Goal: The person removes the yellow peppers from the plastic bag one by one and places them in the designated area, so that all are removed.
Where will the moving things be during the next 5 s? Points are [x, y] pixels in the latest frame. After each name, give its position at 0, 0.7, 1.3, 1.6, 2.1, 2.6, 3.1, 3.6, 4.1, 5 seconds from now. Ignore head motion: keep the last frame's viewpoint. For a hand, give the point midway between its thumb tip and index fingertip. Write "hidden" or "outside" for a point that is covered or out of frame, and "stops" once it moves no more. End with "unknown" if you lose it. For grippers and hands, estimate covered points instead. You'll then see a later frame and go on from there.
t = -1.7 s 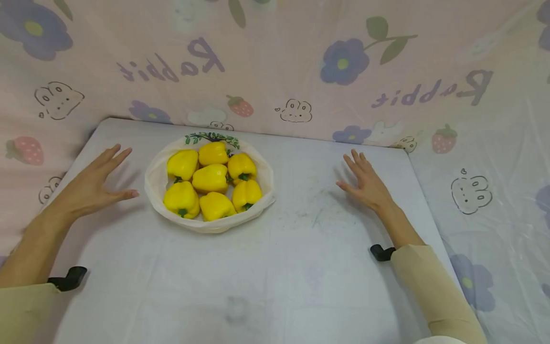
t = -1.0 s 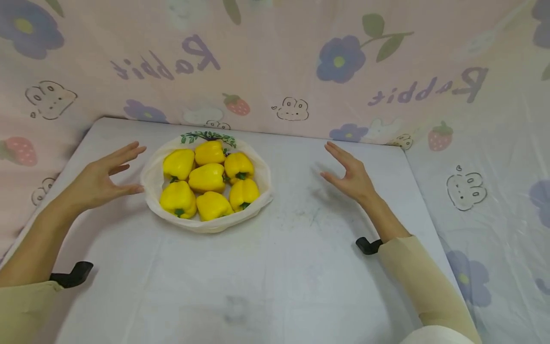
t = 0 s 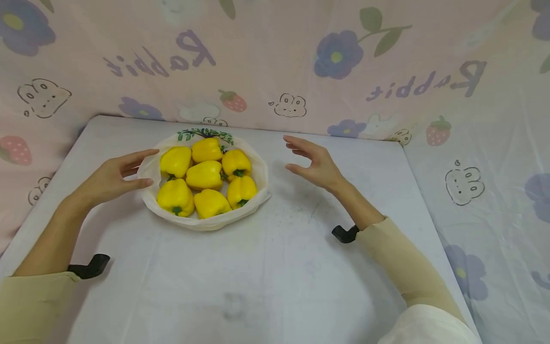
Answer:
yellow bell pepper: [236, 164] [236, 164] [236, 164] [236, 164] [235, 164] [234, 164] [235, 164] [237, 161] [243, 155] [262, 145]
right hand: [288, 153] [258, 155] [242, 159] [239, 158] [233, 159] [230, 159] [232, 161] [234, 157] [241, 151] [261, 140]

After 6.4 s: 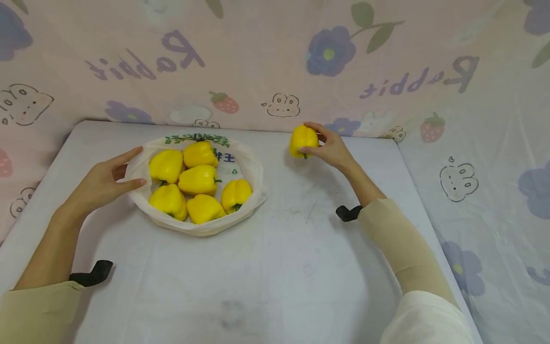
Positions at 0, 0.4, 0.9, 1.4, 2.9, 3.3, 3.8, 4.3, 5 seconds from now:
right hand: [305, 136] [309, 136] [316, 136] [314, 131] [318, 121] [305, 127] [287, 137] [264, 151] [241, 171]

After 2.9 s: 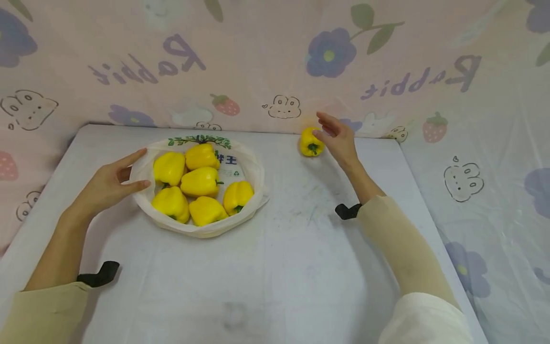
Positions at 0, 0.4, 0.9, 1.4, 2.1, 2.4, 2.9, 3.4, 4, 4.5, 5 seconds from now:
yellow bell pepper: [238, 197] [238, 197] [238, 197] [238, 197] [238, 197] [238, 197] [238, 197] [237, 197] [237, 194] [239, 187] [249, 171]
right hand: [319, 122] [306, 128] [288, 138] [265, 153] [243, 173] [237, 177] [237, 188] [234, 194] [233, 190] [235, 183] [247, 166]

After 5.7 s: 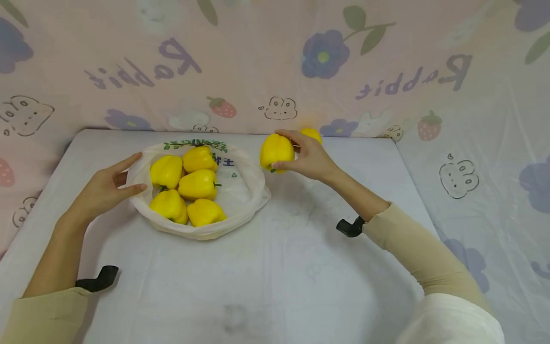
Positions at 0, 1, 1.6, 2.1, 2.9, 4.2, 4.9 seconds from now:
yellow bell pepper: [277, 153] [309, 132] [324, 128] [332, 129] [332, 142] stops
right hand: [276, 148] [312, 127] [328, 120] [338, 122] [337, 135] [338, 132] [333, 130]

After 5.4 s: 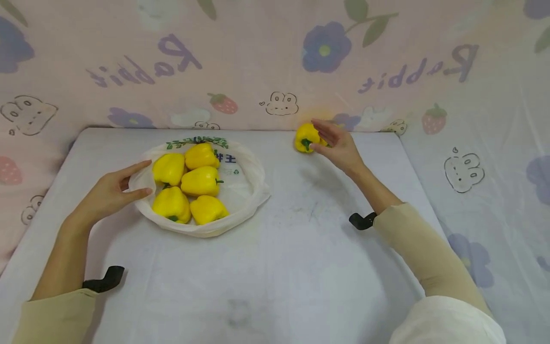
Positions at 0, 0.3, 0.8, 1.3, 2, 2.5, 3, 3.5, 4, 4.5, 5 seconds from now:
yellow bell pepper: [208, 210] [208, 210] [208, 210] [208, 210] [208, 210] [208, 210] [206, 211] [206, 212] [206, 210] [209, 201] [225, 180]
right hand: [316, 133] [303, 141] [278, 156] [252, 166] [221, 184] [210, 198] [201, 209] [199, 210] [200, 210] [204, 195] [221, 172]

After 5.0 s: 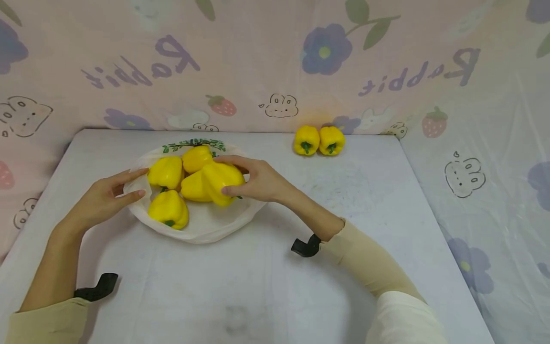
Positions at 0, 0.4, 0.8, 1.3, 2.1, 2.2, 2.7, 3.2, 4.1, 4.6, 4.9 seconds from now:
yellow bell pepper: [223, 183] [236, 165] [257, 152] [284, 144] [327, 125] [332, 124] [346, 121] [355, 124] [356, 139] stops
right hand: [218, 175] [234, 157] [254, 144] [283, 137] [329, 117] [334, 114] [351, 109] [361, 112] [363, 129] stops

